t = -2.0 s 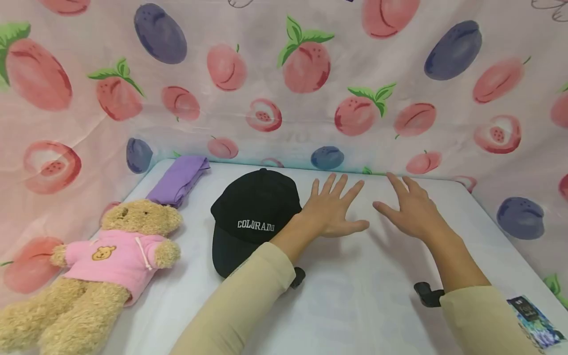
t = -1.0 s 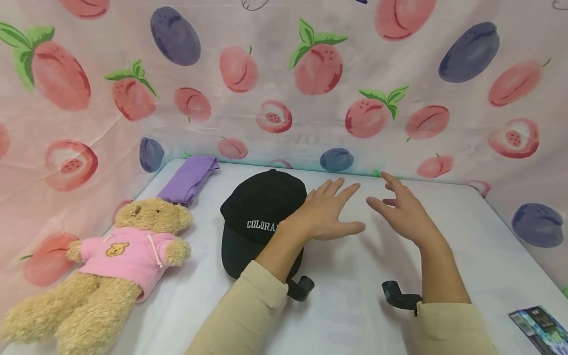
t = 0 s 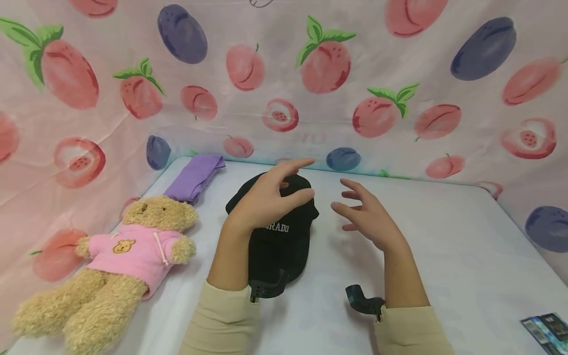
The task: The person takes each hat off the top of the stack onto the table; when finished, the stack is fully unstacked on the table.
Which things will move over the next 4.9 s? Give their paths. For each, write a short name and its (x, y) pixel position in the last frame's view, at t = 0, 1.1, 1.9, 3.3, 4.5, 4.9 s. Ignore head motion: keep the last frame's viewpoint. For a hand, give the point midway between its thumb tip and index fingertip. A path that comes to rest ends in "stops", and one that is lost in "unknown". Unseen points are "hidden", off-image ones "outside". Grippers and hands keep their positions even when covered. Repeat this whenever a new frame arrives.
black COLORADO baseball cap: (271, 225) (271, 223) (274, 220) (302, 203) (345, 200) (361, 198)
left hand: (314, 177) (249, 198) (251, 194) (274, 178) (314, 175) (330, 174)
right hand: (335, 191) (306, 208) (307, 200) (338, 180) (382, 176) (397, 175)

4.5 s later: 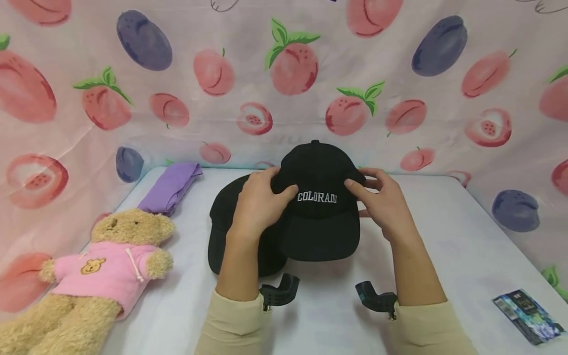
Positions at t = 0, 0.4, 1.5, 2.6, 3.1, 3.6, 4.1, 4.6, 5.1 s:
black COLORADO baseball cap: (317, 200) (331, 197) (363, 206) (385, 214) (391, 217) (397, 217) (401, 216) (400, 216) (405, 214)
left hand: (288, 177) (304, 175) (336, 187) (355, 198) (363, 205) (370, 207) (376, 210) (375, 213) (372, 220)
right hand: (353, 174) (368, 172) (395, 181) (416, 191) (422, 196) (426, 200) (408, 208) (407, 214) (413, 211)

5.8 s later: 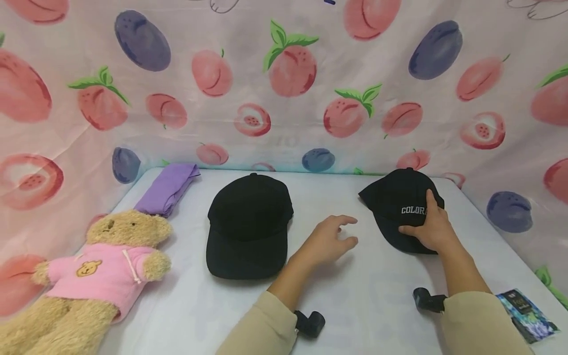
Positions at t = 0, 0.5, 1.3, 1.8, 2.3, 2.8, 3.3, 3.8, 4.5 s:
black COLORADO baseball cap: (407, 210) (410, 207) (415, 205) (419, 204) (422, 203) (426, 201) (429, 199) (432, 198) (435, 195)
left hand: (357, 229) (347, 222) (306, 193) (276, 184) (239, 182) (221, 191) (220, 198) stops
right hand: (417, 208) (422, 207) (428, 206) (431, 205) (435, 204) (439, 203) (444, 203) (446, 208) (448, 209)

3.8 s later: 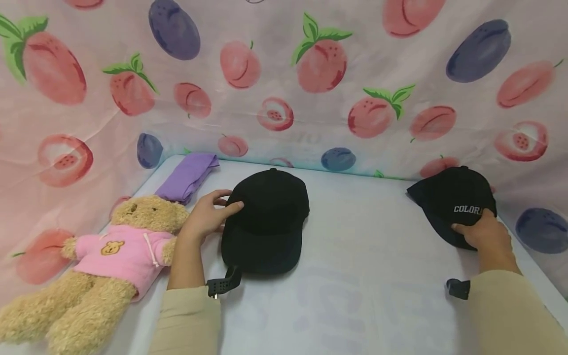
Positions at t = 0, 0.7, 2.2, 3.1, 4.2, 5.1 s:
right hand: (473, 220) (476, 221) (468, 210) (428, 193) (359, 191) (320, 196)

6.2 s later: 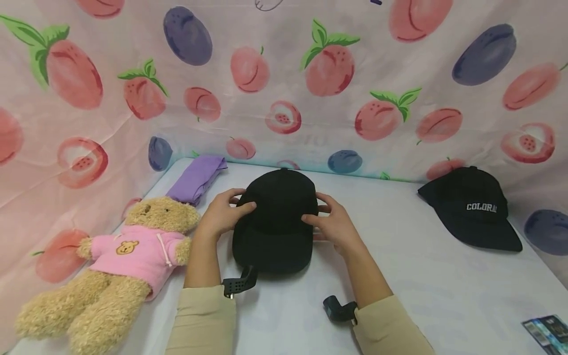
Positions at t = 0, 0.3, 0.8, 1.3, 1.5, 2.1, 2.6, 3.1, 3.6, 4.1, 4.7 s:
plain black baseball cap: (276, 220) (276, 216) (280, 211) (291, 206) (296, 205) (305, 202) (311, 201) (318, 199) (324, 200) (330, 200) (341, 200)
left hand: (252, 197) (252, 192) (255, 187) (265, 184) (269, 185) (275, 183) (280, 181) (287, 178) (293, 179) (298, 180) (308, 181)
right hand: (311, 204) (311, 200) (317, 195) (328, 190) (331, 188) (340, 184) (346, 182) (354, 181) (359, 181) (365, 181) (376, 182)

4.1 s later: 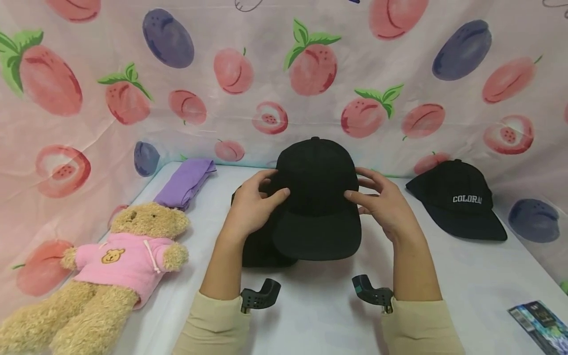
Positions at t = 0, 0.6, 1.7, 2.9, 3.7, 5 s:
plain black baseball cap: (317, 198) (328, 199) (341, 203) (359, 210) (360, 220) (361, 213)
left hand: (285, 180) (295, 181) (309, 185) (330, 193) (333, 202) (338, 207)
right hand: (351, 178) (362, 179) (373, 183) (389, 192) (388, 206) (379, 206)

